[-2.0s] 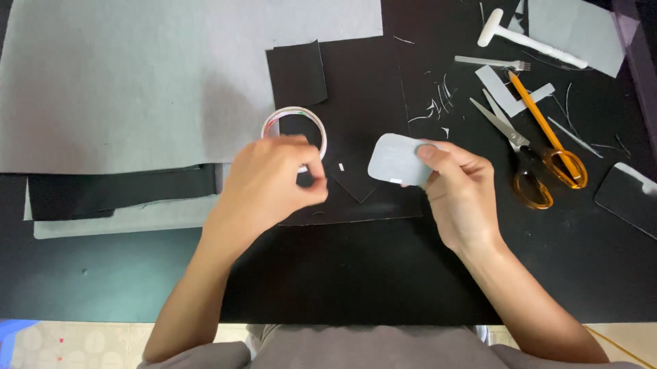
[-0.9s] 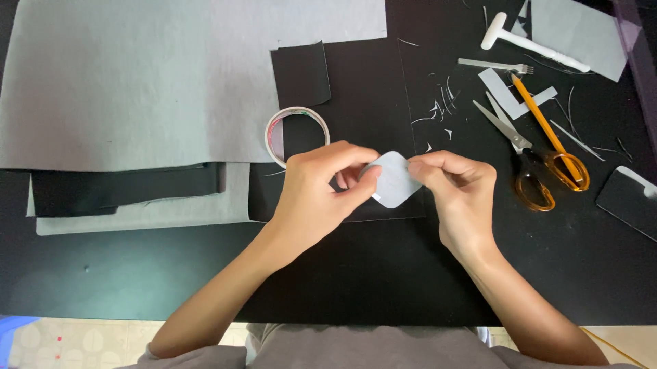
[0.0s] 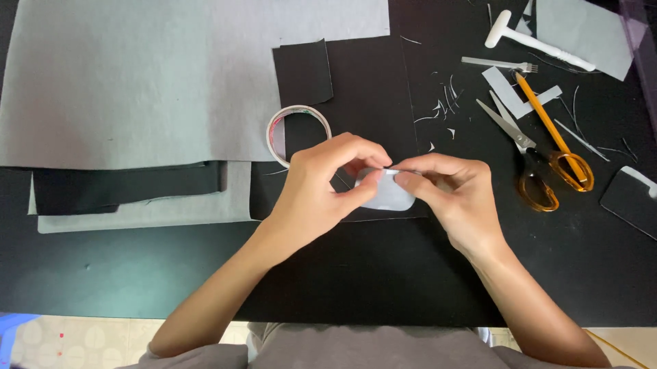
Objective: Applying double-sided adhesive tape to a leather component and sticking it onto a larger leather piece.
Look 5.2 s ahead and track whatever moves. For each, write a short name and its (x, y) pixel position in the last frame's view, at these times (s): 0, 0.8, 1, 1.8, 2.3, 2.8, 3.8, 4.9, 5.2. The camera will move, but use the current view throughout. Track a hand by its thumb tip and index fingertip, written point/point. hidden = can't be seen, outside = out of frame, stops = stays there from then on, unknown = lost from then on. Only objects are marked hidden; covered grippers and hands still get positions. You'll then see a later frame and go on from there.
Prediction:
small rounded leather patch, black with gray backing: (387, 190) (382, 168) (382, 168) (384, 174) (385, 175) stops
right hand: (396, 176)/(395, 168) (398, 168)/(392, 163) (397, 167)/(391, 162) (398, 165)/(389, 165) (398, 167)/(388, 167) (400, 170)/(389, 167) (401, 164)/(389, 167) (394, 161)/(385, 164) (393, 163)/(388, 164)

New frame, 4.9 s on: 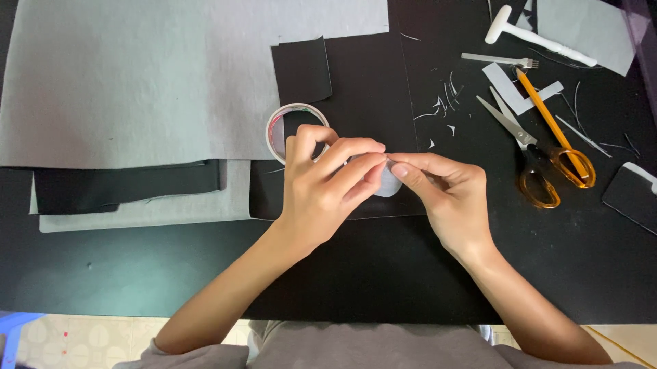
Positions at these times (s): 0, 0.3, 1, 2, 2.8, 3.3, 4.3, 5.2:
small rounded leather patch, black with gray backing: (384, 177) (386, 177) (381, 178) (424, 143) (403, 132) (385, 161) (380, 162) (425, 128)
tiny white tape backing scrap: hidden hidden hidden (344, 166) (322, 203) hidden hidden hidden
left hand: (378, 157)/(381, 162) (377, 160)/(380, 164) (376, 157)/(381, 163) (325, 167)/(335, 153) (328, 204)/(319, 203) (370, 165)/(373, 161) (371, 177)/(379, 176) (335, 191)/(332, 190)
right hand: (393, 158)/(384, 161) (392, 161)/(387, 162) (393, 161)/(385, 163) (449, 134)/(443, 133) (425, 123)/(415, 120) (401, 147)/(394, 144) (416, 150)/(403, 166) (451, 130)/(448, 133)

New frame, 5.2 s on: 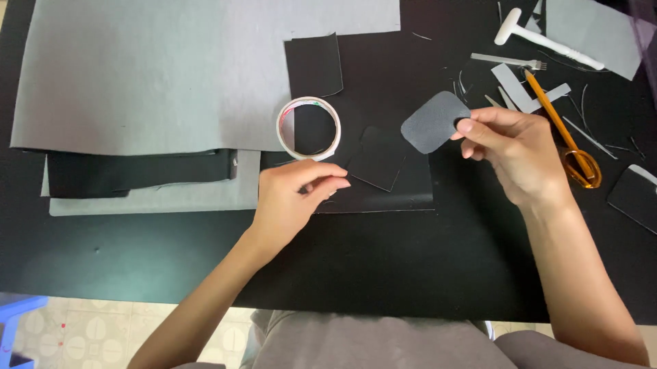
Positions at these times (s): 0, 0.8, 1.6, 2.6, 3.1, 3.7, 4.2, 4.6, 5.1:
small rounded leather patch, black with gray backing: (435, 122) (451, 138) (444, 173) (431, 151) (413, 141) (410, 175) (406, 171) stops
larger black leather piece with a notch: (377, 159) (377, 159) (377, 159) (377, 159) (377, 163) (397, 171) (400, 162) (397, 169) (397, 169)
tiny white tape backing scrap: hidden hidden hidden (193, 207) (195, 226) stops
left hand: (346, 180)/(343, 179) (344, 173)/(359, 164) (221, 199)/(221, 203) (212, 201)/(210, 206) (377, 223)/(367, 182) (395, 222)/(396, 201) (393, 209)/(396, 195) (392, 205)/(394, 193) (389, 204)/(395, 196)
right hand: (461, 124)/(458, 127) (487, 141)/(488, 145) (472, 187)/(480, 194) (457, 148)/(464, 150) (435, 138)/(434, 142) (425, 159)/(425, 171) (421, 155)/(417, 160) stops

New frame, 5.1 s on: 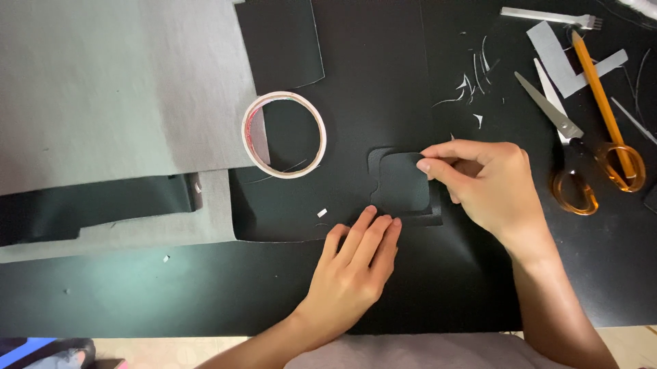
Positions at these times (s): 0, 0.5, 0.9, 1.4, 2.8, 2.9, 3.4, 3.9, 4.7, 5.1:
left hand: (388, 235)/(396, 227) (389, 239)/(395, 231) (388, 240)/(396, 231) (384, 240)/(396, 230) (397, 251)/(407, 225) (398, 251)/(408, 225) (398, 250)/(408, 225) (398, 251)/(407, 225) (396, 251)/(400, 238) (384, 245)/(391, 226)
right hand: (423, 163)/(421, 162) (423, 169)/(420, 164) (425, 168)/(420, 162) (422, 171)/(422, 165) (401, 169)/(412, 170) (400, 167)/(407, 170) (400, 160)/(406, 164) (398, 161)/(402, 162) (445, 177)/(441, 164) (425, 160)/(424, 149)

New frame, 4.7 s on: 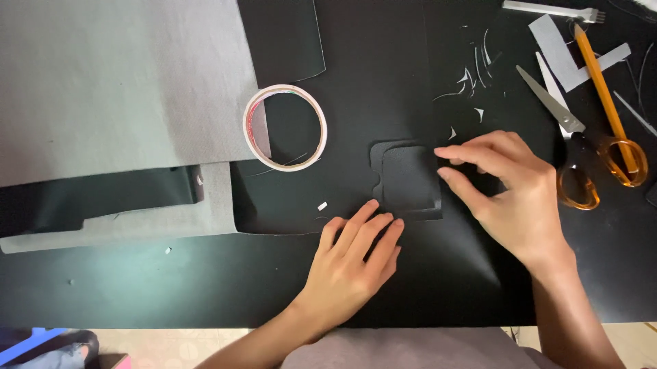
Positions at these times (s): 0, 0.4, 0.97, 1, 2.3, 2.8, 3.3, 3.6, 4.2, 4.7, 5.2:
left hand: (394, 240)/(399, 226) (383, 233)/(389, 214) (382, 232)/(387, 211) (382, 232)/(387, 211) (379, 229)/(388, 211) (379, 229)/(388, 211) (379, 229)/(387, 212) (378, 229)/(388, 212) (378, 229)/(389, 211) (381, 229)/(393, 206) (382, 228)/(390, 206)
right hand: (443, 165)/(439, 153) (423, 148)/(423, 138) (400, 152)/(405, 151) (400, 152)/(405, 151) (398, 150)/(402, 152) (398, 152)/(403, 152) (418, 202)/(416, 143) (408, 201)/(401, 146) stops

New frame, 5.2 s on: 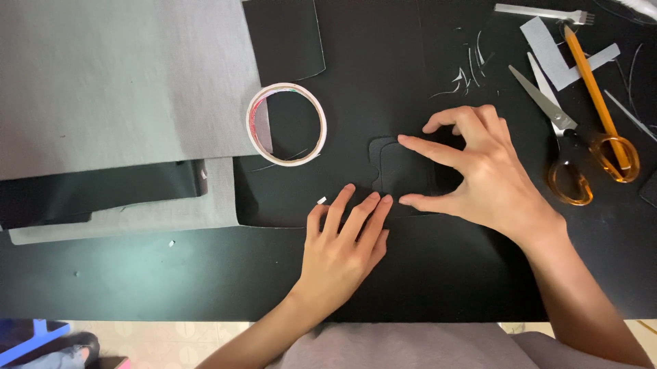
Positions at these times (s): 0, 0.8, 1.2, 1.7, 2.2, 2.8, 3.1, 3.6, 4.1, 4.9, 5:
small rounded leather patch, black with gray backing: (407, 172) (406, 171) (406, 172) (404, 172) (403, 170) (403, 171) (403, 173) (403, 175) (404, 181) (419, 164) (413, 168)
larger black leather piece with a notch: (397, 170) (397, 170) (397, 170) (397, 170) (396, 170) (396, 170) (396, 170) (396, 174) (397, 181) (414, 156) (410, 160)
left hand: (380, 223)/(388, 200) (381, 224)/(387, 200) (377, 207)/(380, 188) (382, 207)/(390, 189) (365, 206)/(371, 199) (377, 225)/(385, 210) (374, 225)/(385, 209) (364, 220)/(372, 206) (347, 204)/(354, 203) (386, 188)/(377, 187) (379, 184)/(377, 176)
right hand: (404, 197)/(401, 142) (403, 216)/(408, 190) (406, 217)/(408, 189) (435, 207)/(434, 194) (437, 204)/(436, 196) (403, 197)/(401, 168) (404, 196)/(398, 169) (405, 199)/(400, 169) (400, 187)/(406, 149) (427, 154)/(426, 133) (422, 161)/(421, 146)

